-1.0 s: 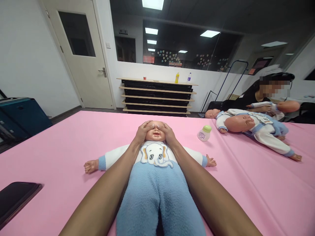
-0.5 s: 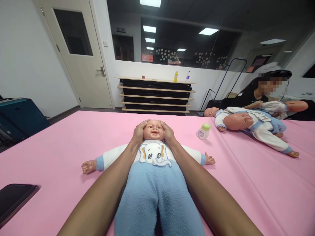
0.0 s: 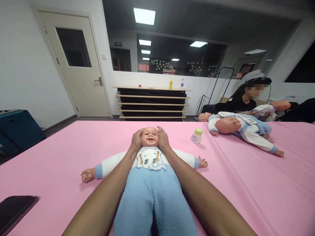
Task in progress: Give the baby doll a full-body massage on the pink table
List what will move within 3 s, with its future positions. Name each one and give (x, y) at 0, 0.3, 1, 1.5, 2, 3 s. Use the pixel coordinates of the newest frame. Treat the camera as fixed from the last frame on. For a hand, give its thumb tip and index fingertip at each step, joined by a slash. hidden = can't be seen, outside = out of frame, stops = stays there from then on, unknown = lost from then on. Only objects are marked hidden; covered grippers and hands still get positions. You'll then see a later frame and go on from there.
left hand: (143, 130)/(146, 130) (141, 130)/(141, 128) (149, 143)/(143, 129) (144, 138)/(143, 130) (148, 142)/(144, 130) (144, 139)/(143, 130)
right hand: (161, 127)/(157, 127) (156, 132)/(160, 128) (151, 144)/(158, 130) (156, 139)/(159, 130) (153, 142)/(158, 130) (157, 139)/(158, 131)

